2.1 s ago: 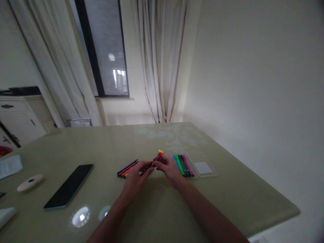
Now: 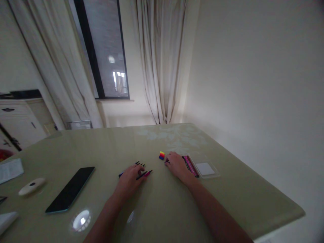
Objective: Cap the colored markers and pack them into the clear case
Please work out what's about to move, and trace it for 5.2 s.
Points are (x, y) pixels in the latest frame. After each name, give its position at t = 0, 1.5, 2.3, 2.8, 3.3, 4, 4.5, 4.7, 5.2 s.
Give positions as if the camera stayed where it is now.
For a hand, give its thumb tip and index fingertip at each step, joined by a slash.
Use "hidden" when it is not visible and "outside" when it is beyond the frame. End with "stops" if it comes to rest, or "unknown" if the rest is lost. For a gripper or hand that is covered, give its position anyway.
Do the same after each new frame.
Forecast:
dark purple marker: (141, 175) (149, 170) (157, 190) stops
magenta marker: (145, 175) hidden (145, 175) (146, 172) (151, 169) (152, 178) (152, 185) stops
dark blue marker: (128, 169) (128, 169) (128, 169) (128, 169) (128, 169) (128, 169) (128, 169) (131, 167) (144, 164)
dark purple marker cap: (167, 161) (156, 167) (168, 183) stops
magenta marker cap: hidden hidden (167, 162) (158, 165) (158, 166) (159, 174) (162, 178) stops
dark blue marker cap: (161, 158) (161, 158) (161, 158) (161, 158) (161, 158) (161, 158) (163, 163) (162, 165) (158, 160)
left hand: (145, 177)/(145, 173) (150, 169)/(153, 170) (151, 175)/(149, 176) (148, 172)/(147, 173) (150, 170)/(148, 171) (154, 177)/(153, 179) (135, 167)/(134, 168) (127, 168)/(127, 168) (141, 165)/(143, 164)
right hand: (166, 162)/(166, 163) (157, 167)/(156, 165) (168, 161)/(166, 162) (159, 165)/(157, 166) (157, 165)/(155, 166) (166, 158)/(162, 157) (164, 164)/(163, 163) (164, 164)/(163, 164) (160, 161)/(159, 162)

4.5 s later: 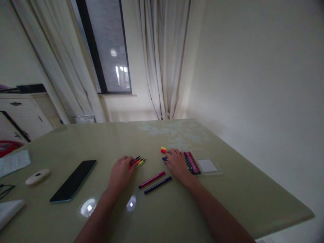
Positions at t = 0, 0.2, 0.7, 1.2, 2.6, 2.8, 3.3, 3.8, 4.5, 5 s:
dark blue marker: (133, 161) (131, 162) (144, 159) (150, 161) (149, 175) stops
red marker: (134, 163) (134, 163) hidden hidden (132, 165) (138, 160) (144, 161) (151, 164) (153, 163) (152, 166)
dark blue marker cap: (165, 159) (163, 160) (160, 156) (161, 158) (158, 170) stops
red marker cap: (163, 152) (163, 152) (163, 152) (163, 152) (159, 160) (157, 159) (158, 158) (159, 162) hidden hidden
left hand: (136, 162)/(136, 162) (129, 162)/(129, 163) (142, 160)/(145, 159) (146, 162)/(149, 161) (131, 164)/(132, 165) (137, 160)/(139, 160) (143, 161)/(145, 162) (149, 163)/(151, 165) (151, 166)/(153, 164) (153, 169)/(152, 169)
right hand: (166, 160)/(165, 158) (166, 160)/(165, 160) (161, 157)/(161, 157) (160, 157)/(159, 157) (160, 160)/(160, 160) (158, 160)/(158, 159) (159, 159)/(159, 158) (157, 163)/(158, 163) (153, 165)/(153, 164) (154, 165)/(156, 165)

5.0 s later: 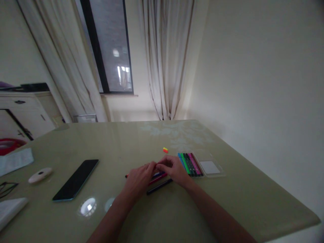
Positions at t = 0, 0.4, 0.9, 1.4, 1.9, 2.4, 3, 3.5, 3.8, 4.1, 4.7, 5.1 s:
red marker: (154, 167) (155, 168) (155, 173) (153, 178) stops
orange marker: (136, 171) (136, 171) (136, 171) (139, 169) (145, 163) (147, 163) (152, 165) (153, 174) stops
yellow marker: (142, 171) (142, 171) (142, 171) (142, 171) (142, 171) (142, 171) (142, 170) (141, 169) (141, 169) (145, 165) (151, 163) (152, 164)
orange marker cap: (166, 151) (166, 151) (165, 151) (165, 158) (159, 159) (158, 160) (159, 163) (160, 172) stops
yellow marker cap: (166, 148) (166, 148) (166, 148) (166, 148) (166, 148) (166, 148) (166, 148) (164, 149) (165, 158) (160, 159) (157, 161) (157, 161)
left hand: (154, 170)/(154, 169) (155, 169)/(154, 169) (157, 172)/(159, 169) (139, 165)/(140, 169) (145, 162)/(145, 164) (148, 162)/(149, 164) (151, 163)/(152, 165) (153, 169)/(152, 172) (142, 169)/(142, 169) (146, 165)/(147, 166) (150, 164)/(151, 165) (152, 164)/(152, 166)
right hand: (156, 166)/(158, 166) (156, 165)/(159, 167) (165, 158)/(164, 150) (165, 158)/(166, 159) (158, 160)/(160, 159) (158, 160)/(158, 159) (158, 162)/(159, 162) (167, 156)/(163, 150) (167, 158)/(165, 158) (162, 159)/(159, 157) (159, 160)/(157, 159) (159, 159)/(157, 159)

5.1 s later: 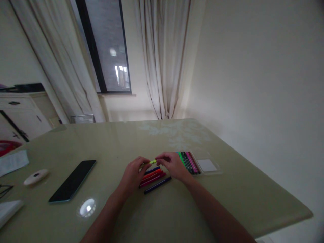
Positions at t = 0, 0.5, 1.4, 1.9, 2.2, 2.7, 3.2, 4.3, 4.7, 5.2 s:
dark purple marker: (158, 185) (161, 184) (139, 169) (152, 159) (159, 156) (160, 156) (174, 160) (172, 165) stops
magenta marker: (152, 180) (155, 179) (136, 167) (132, 170) (132, 170) (132, 170) (132, 170) (139, 166) (155, 169) (157, 170)
dark blue marker: (150, 171) (152, 172) (136, 169) (127, 168) stops
red marker: (151, 178) (153, 177) (134, 166) stops
orange marker: (150, 175) (152, 175) (138, 171) (128, 169) stops
yellow marker: (149, 163) (150, 169) (122, 170) (125, 168) stops
dark purple marker cap: (169, 179) (169, 179) (145, 161) (156, 153) (166, 149) (165, 148) (173, 149) (170, 155) stops
magenta marker cap: (163, 175) (163, 174) (143, 160) hidden hidden hidden (142, 160) (143, 161) (151, 156) (153, 157)
dark blue marker cap: (157, 168) (158, 168) (144, 162) (135, 158) stops
red marker cap: (160, 173) (161, 172) (140, 159) stops
orange marker cap: (158, 171) (159, 171) hidden hidden hidden (137, 160) stops
yellow marker cap: (155, 161) (154, 166) (141, 161) (133, 158) stops
clear plastic marker case: (198, 163) (197, 163) (167, 163) stops
left hand: (150, 164)/(151, 165) (161, 182)/(156, 164) (140, 165)/(140, 162) (150, 158)/(150, 165) (154, 161)/(154, 164) (156, 164)/(157, 165) (156, 176)/(158, 168) (140, 163)/(138, 167) (153, 161)/(155, 165) (158, 165)/(161, 163)
right hand: (157, 159)/(155, 158) (190, 154)/(192, 155) (167, 160)/(165, 158) (157, 158)/(155, 157) (163, 150)/(162, 154) (162, 152)/(162, 151) (173, 153)/(172, 153) (170, 156)/(171, 158) (154, 161)/(153, 160) (153, 165)/(153, 161)

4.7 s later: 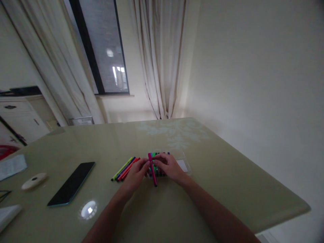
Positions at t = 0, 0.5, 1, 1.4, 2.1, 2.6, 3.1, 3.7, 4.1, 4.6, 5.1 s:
magenta marker: (152, 169) (155, 170) (169, 155) (175, 162) (174, 163) stops
red marker: (130, 169) (130, 169) (130, 169) (130, 169) (136, 166) (141, 164) (157, 158) (179, 158) (178, 162) stops
orange marker: (128, 169) (128, 169) (128, 169) (128, 169) (128, 169) (128, 169) (128, 169) (128, 169) (131, 167) (146, 165) (155, 167)
magenta marker cap: (150, 157) (152, 157) (169, 143) (172, 152) (171, 154) hidden hidden (171, 154) stops
red marker cap: (139, 159) (139, 159) (139, 159) (139, 159) (143, 158) (146, 157) (162, 150) (177, 148) (174, 154) stops
orange marker cap: (136, 160) (136, 160) (136, 160) (136, 160) (136, 160) (136, 160) (136, 160) (136, 160) (136, 161) (144, 152) (149, 156)
left hand: (152, 161)/(154, 165) (157, 165)/(160, 162) (154, 168)/(156, 163) (156, 177)/(157, 169) (143, 165)/(144, 166) (141, 163)/(141, 166) (156, 165)/(157, 167) (147, 167)/(149, 166) (131, 166)/(130, 165) (143, 157)/(144, 156) (154, 163)/(154, 159)
right hand: (153, 161)/(152, 160) (152, 165)/(152, 161) (167, 149)/(167, 147) (172, 156)/(172, 155) (173, 157)/(176, 159) (163, 156)/(165, 159) (157, 156)/(156, 157) (176, 152)/(175, 154) (175, 157)/(177, 158) (166, 154)/(167, 159) (152, 166)/(152, 163)

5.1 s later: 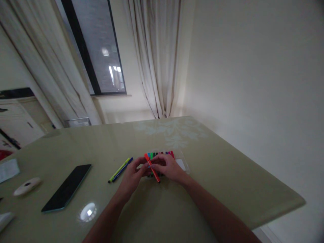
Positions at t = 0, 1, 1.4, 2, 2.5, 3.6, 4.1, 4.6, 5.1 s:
dark blue marker: (123, 170) (127, 169) (143, 164) (156, 167) (178, 157) (181, 162) (180, 162) (180, 162) hidden
orange marker: (152, 168) (178, 163) stops
yellow marker: (119, 170) (119, 170) (119, 170) (119, 170) (121, 168) (121, 169) (150, 167) (151, 167) (165, 156)
dark blue marker cap: (131, 160) (134, 161) (141, 151) (152, 154) (176, 146) (177, 153) (177, 152) (177, 152) hidden
orange marker cap: (146, 157) (175, 153) (175, 153) (174, 153) (174, 153) (174, 153) (174, 153) (174, 153) hidden
yellow marker cap: (129, 159) (129, 159) (129, 159) (129, 159) (128, 160) (127, 161) (143, 156) (143, 157) (158, 147)
left hand: (151, 163)/(152, 160) (127, 167)/(127, 168) (142, 159)/(144, 158) (151, 164)/(150, 164) (125, 165)/(124, 162) (123, 165)/(125, 164) (146, 162)/(148, 157) (150, 162)/(149, 159) (151, 165)/(150, 158)
right hand: (149, 167)/(150, 164) (178, 160)/(180, 159) (165, 154)/(167, 157) (155, 162)/(154, 160) (176, 153)/(177, 153) (179, 158)/(182, 159) (158, 157)/(159, 161) (151, 162)/(152, 165) (165, 154)/(164, 154)

